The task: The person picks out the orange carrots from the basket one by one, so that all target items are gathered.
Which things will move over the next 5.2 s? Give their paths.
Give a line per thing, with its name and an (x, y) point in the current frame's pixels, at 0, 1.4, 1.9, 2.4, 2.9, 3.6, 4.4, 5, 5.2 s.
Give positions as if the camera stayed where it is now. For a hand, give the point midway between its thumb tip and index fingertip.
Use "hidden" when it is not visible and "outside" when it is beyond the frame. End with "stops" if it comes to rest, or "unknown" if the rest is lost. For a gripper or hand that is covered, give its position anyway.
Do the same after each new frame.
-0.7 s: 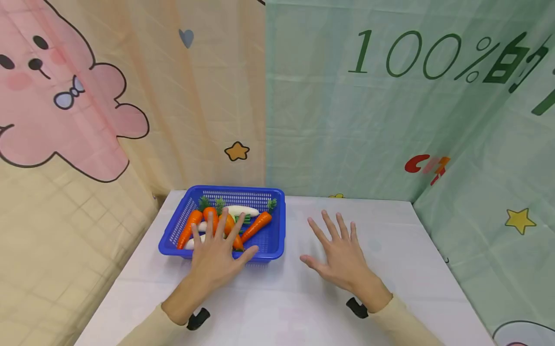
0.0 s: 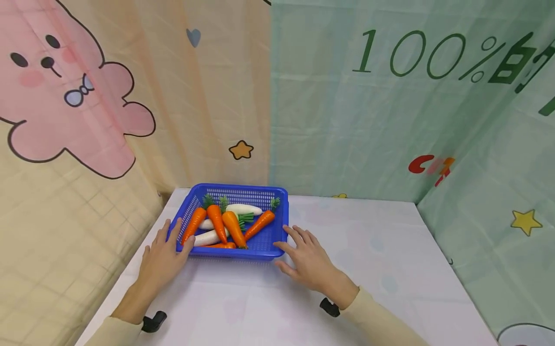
blue plastic basket: (231, 222) (239, 223) (247, 226) (259, 228) (273, 229) (284, 232) stops
light orange carrot: (233, 228) (240, 229) (249, 232) (259, 234) (271, 236) (283, 239) stops
orange carrot: (217, 221) (223, 223) (232, 226) (242, 227) (254, 228) (266, 232) stops
orange carrot: (261, 223) (267, 224) (275, 227) (286, 229) (299, 231) (310, 235) (310, 235) (299, 242) (299, 242)
orange carrot: (193, 224) (200, 226) (208, 228) (219, 230) (232, 232) (245, 236) (243, 238) (239, 232) (239, 232)
left hand: (184, 229) (190, 233) (197, 236) (208, 237) (220, 237) (234, 240) (233, 237) (235, 222) (235, 222)
right hand: (273, 255) (284, 258) (293, 262) (304, 266) (318, 268) (333, 272) (327, 249) (289, 224) (281, 225)

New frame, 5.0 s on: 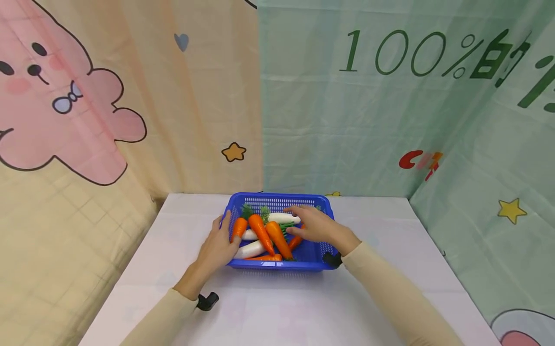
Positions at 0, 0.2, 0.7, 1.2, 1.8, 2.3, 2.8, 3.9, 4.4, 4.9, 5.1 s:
light orange carrot: (277, 238) (277, 238) (278, 238) (278, 235) (292, 219) (321, 210) (340, 220) (336, 234) stops
right hand: (284, 223) (276, 225) (267, 230) (268, 227) (285, 207) (316, 198) (338, 209) (337, 224) (338, 218) (319, 207) (302, 208)

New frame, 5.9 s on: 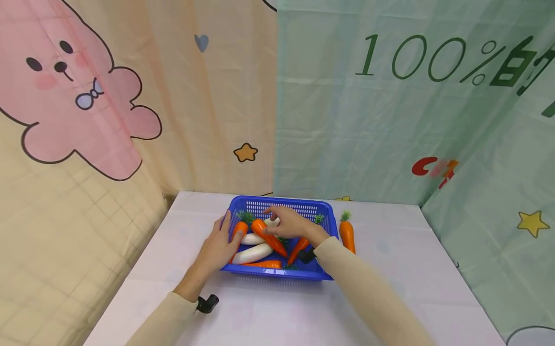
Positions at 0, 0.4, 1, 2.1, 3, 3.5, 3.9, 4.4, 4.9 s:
orange carrot: (268, 236) (268, 236) (271, 235) (310, 221) (340, 222) (359, 227) (367, 233) (369, 236) (369, 242)
right hand: (261, 224) (256, 230) (259, 230) (298, 211) (332, 211) (352, 218) (360, 224) (361, 231) (361, 231)

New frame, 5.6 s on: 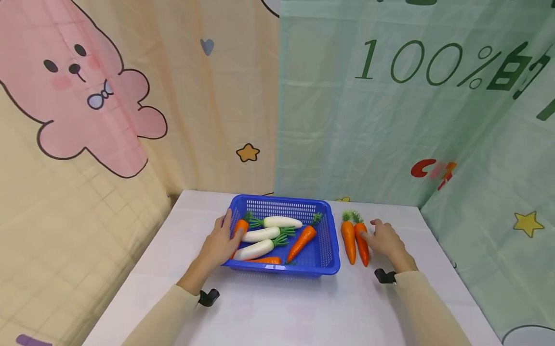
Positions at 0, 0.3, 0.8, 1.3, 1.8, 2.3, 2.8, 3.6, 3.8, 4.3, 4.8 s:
orange carrot: (304, 240) (304, 240) (304, 240) (304, 240) (298, 243) (298, 242) (297, 233) (306, 223) (310, 219) (323, 207) (343, 203)
right hand: (368, 230) (349, 215) (320, 212) (300, 226) (298, 241) (296, 239) (295, 226) (300, 204) (306, 197) (332, 182) (353, 182)

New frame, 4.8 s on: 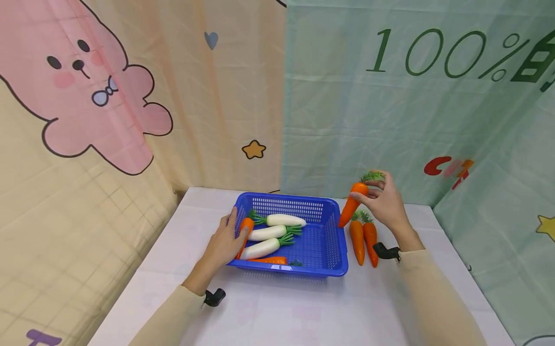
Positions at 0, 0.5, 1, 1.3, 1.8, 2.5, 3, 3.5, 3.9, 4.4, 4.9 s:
orange carrot: (352, 203) (375, 211) (383, 225) (386, 234) (388, 244) stops
right hand: (362, 181) (382, 183) (385, 204) (385, 218) (386, 228) (386, 229) (389, 230) (394, 223) (385, 215) (352, 209) (307, 208)

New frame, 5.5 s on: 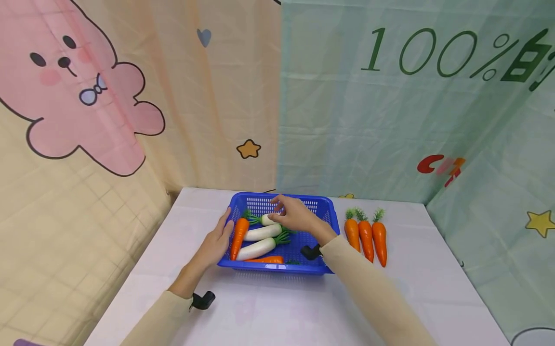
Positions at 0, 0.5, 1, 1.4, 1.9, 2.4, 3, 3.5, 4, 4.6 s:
orange carrot: (238, 236) (238, 236) (238, 236) (239, 238) (239, 237) (240, 238) (241, 236) (242, 235) (246, 230) (268, 224)
right hand: (267, 212) (249, 216) (238, 223) (235, 227) (234, 228) (236, 227) (238, 223) (241, 218) (246, 211) (263, 202)

